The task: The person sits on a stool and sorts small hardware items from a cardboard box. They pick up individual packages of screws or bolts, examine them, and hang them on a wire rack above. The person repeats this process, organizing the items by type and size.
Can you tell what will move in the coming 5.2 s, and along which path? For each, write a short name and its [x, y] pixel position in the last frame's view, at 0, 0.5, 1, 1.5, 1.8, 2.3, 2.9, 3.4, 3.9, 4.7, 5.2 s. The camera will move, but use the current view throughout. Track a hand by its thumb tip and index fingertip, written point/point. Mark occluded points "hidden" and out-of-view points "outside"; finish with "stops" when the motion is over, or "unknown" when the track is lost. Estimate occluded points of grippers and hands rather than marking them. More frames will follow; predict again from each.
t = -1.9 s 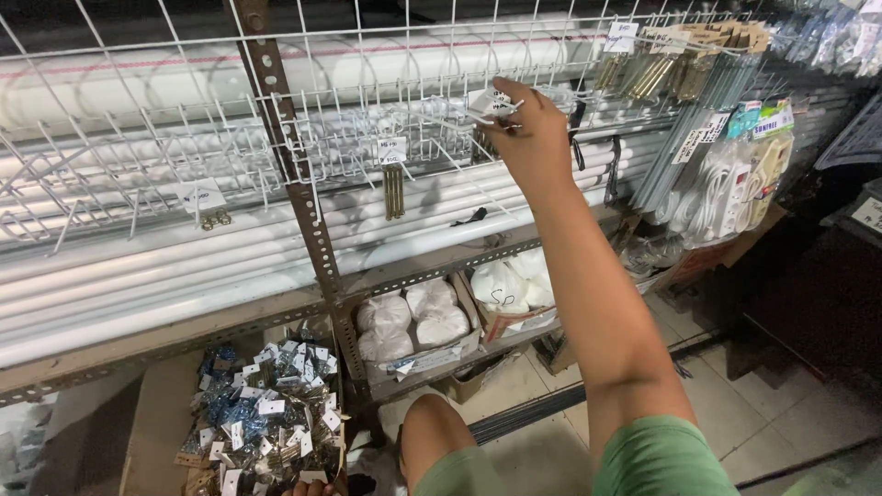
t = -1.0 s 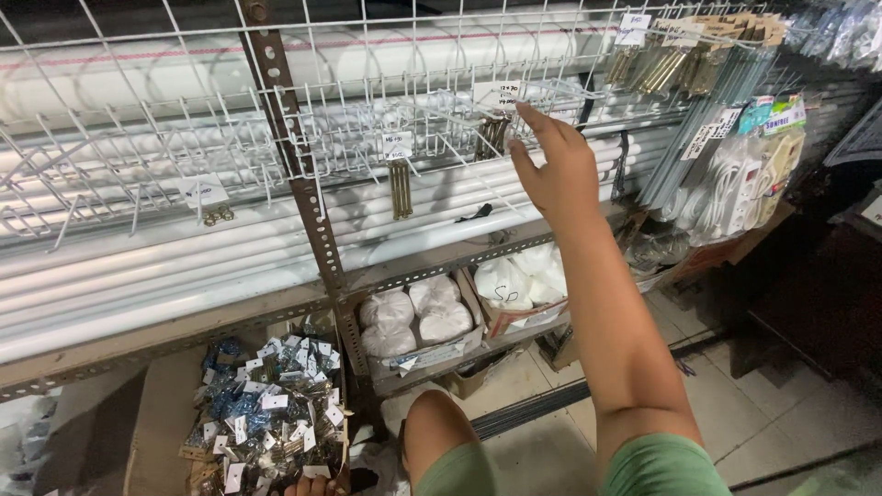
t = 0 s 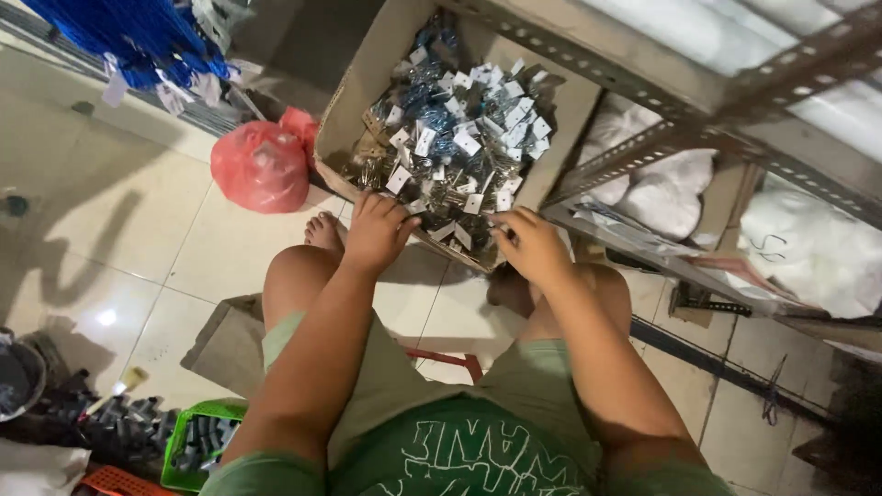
left hand: [418, 221]/[405, 217] [375, 192]/[359, 184] [337, 179]/[318, 173] [338, 176]/[320, 171] stops
right hand: [495, 230]/[493, 220] [413, 193]/[407, 187] [354, 180]/[347, 169] [387, 177]/[392, 182] [428, 184]/[409, 178] [418, 189]/[410, 175] [401, 195]/[401, 177] [427, 198]/[426, 191] [427, 194]/[422, 192] [436, 204]/[429, 197] [398, 203]/[396, 204]

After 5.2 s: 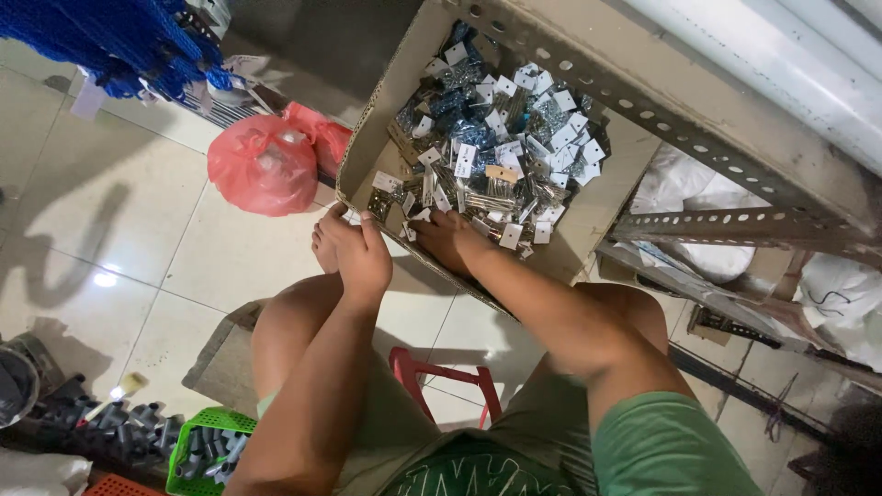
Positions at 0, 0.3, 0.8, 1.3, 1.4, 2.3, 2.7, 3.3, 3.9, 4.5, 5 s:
pack of silver bolts with tan label: hidden hidden [475, 225] [455, 234] [453, 235] [373, 206] [354, 201] [356, 198] [359, 196] [361, 222] [462, 387]
pack of long bolts with white label: hidden hidden hidden hidden hidden hidden hidden hidden hidden [492, 238] [533, 364]
left hand: [361, 216]/[338, 206] [360, 216]/[337, 206] [366, 215]/[332, 212] [434, 239]/[425, 238] [424, 237]/[423, 241] [364, 217]/[366, 223] [343, 210]/[349, 213] [346, 207]/[351, 211] [349, 205]/[351, 209] [361, 228]/[346, 238] [498, 387]/[501, 388]
right hand: [428, 240]/[425, 243] [480, 262]/[450, 240] [487, 241]/[495, 220] [472, 253]/[470, 240] [467, 257]/[466, 243] [458, 254]/[466, 250] [425, 249]/[420, 247] [419, 235]/[407, 233] [414, 229]/[415, 224] [508, 274]/[513, 265] [542, 406]/[551, 399]

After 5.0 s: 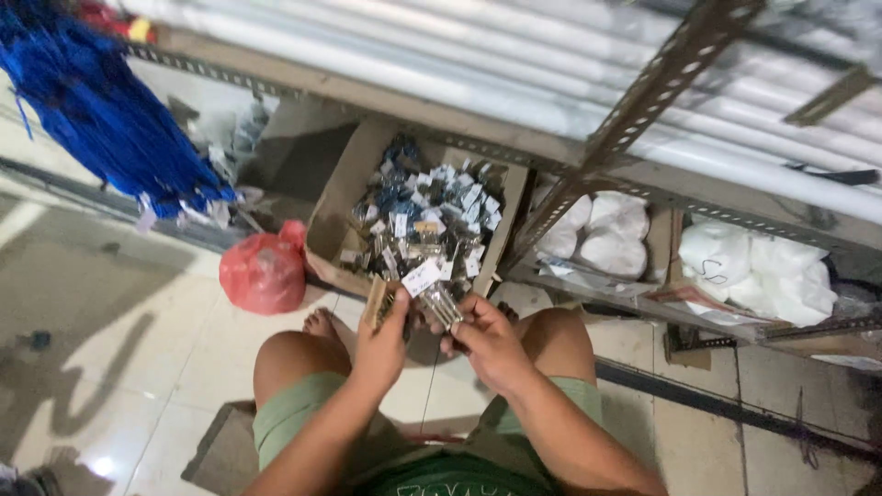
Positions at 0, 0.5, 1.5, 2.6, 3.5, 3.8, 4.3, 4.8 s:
pack of silver bolts with tan label: [380, 303] [432, 347] [488, 353] [522, 346] [547, 345] [590, 300] [646, 237] [690, 138]
pack of long bolts with white label: [434, 293] [466, 334] [531, 346] [580, 322] [593, 318] [647, 309] [700, 261] [745, 158]
left hand: [401, 294]/[411, 308] [469, 338]/[461, 336] [523, 345]/[522, 338] [565, 356]/[551, 351] [580, 357]/[572, 344] [641, 314]/[640, 274] [706, 237]/[679, 235] [775, 130]/[734, 119]
right hand: [450, 326]/[453, 317] [485, 338]/[480, 316] [542, 342]/[545, 340] [616, 302]/[605, 299] [605, 300]/[614, 297] [654, 287]/[657, 298] [857, 160]/[868, 141] [786, 157]/[790, 144]

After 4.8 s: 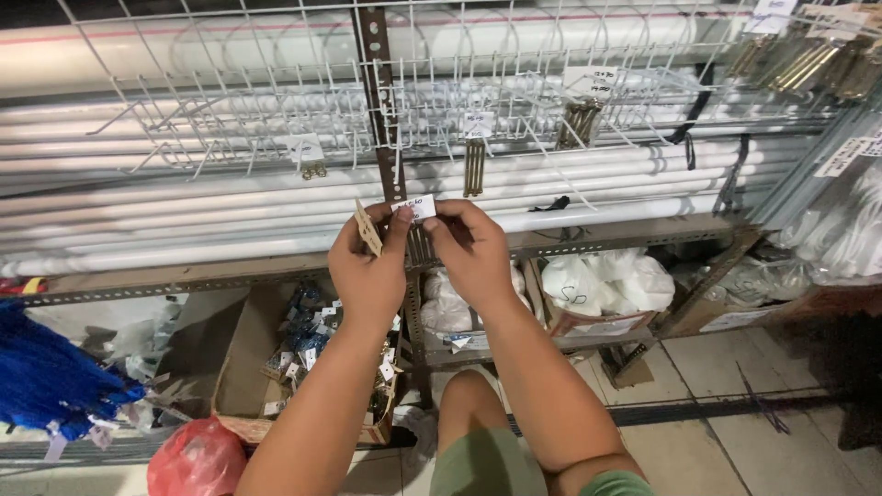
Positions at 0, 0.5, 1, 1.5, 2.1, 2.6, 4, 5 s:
pack of silver bolts with tan label: [368, 230] [349, 202] [356, 195] [357, 198] [369, 188] [373, 267] [236, 425] hidden
pack of long bolts with white label: [416, 227] [401, 203] [403, 206] [405, 210] [406, 179] [399, 156] stops
left hand: [402, 212]/[394, 211] [384, 182]/[379, 180] [388, 180]/[377, 179] [388, 186]/[380, 184] [386, 168]/[377, 155] [413, 259]/[376, 247] [253, 411]/[214, 415] [264, 410]/[223, 412]
right hand: [436, 219]/[435, 212] [416, 186]/[415, 196] [416, 188]/[416, 199] [417, 190]/[418, 202] [416, 164]/[413, 173] [420, 169]/[432, 159] [320, 402]/[316, 400] [315, 381]/[310, 377]

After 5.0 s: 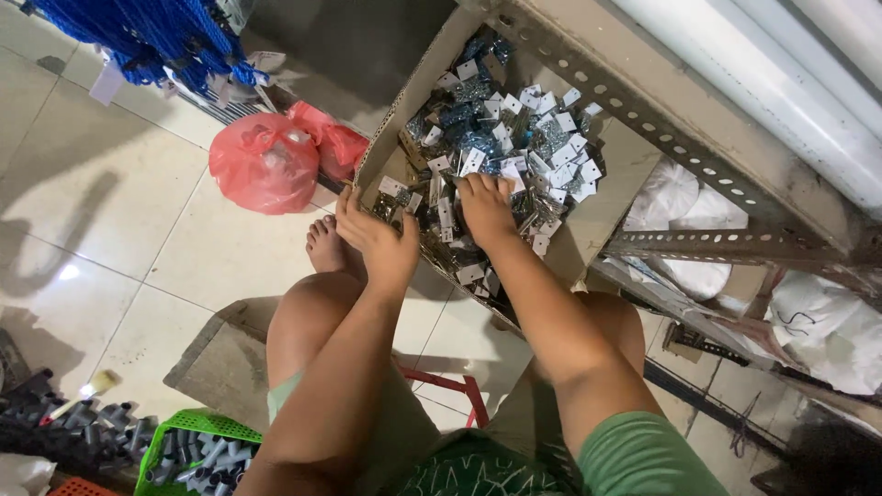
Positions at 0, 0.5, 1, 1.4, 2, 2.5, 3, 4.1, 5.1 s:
small pack of short screws with white label: hidden hidden [495, 228] [557, 335] [656, 460] hidden hidden hidden hidden
left hand: [406, 216]/[361, 190] [409, 212]/[363, 188] [439, 224]/[421, 207] [544, 348]/[545, 347] [645, 472]/[642, 476] unknown
right hand: [460, 198]/[456, 187] [448, 200]/[450, 193] [497, 240]/[503, 232] [555, 338]/[561, 339] [679, 457]/[668, 454] unknown

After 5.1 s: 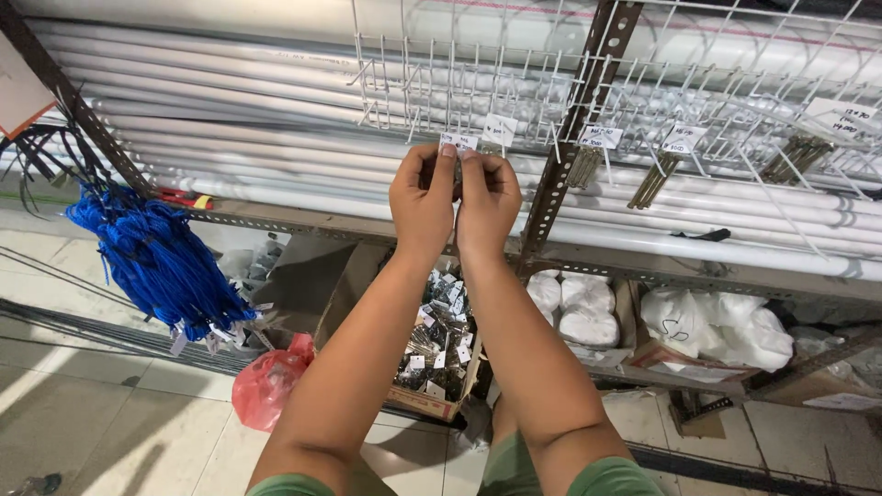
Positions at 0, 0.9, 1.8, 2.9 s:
small pack of short screws with white label: [458, 152] [458, 130] hidden hidden
left hand: [444, 149]/[454, 158] [449, 122]/[449, 137] [340, 357]/[329, 358] [347, 355]/[317, 359]
right hand: [472, 154]/[467, 168] [465, 132]/[466, 144] [424, 360]/[426, 340] [433, 341]/[441, 322]

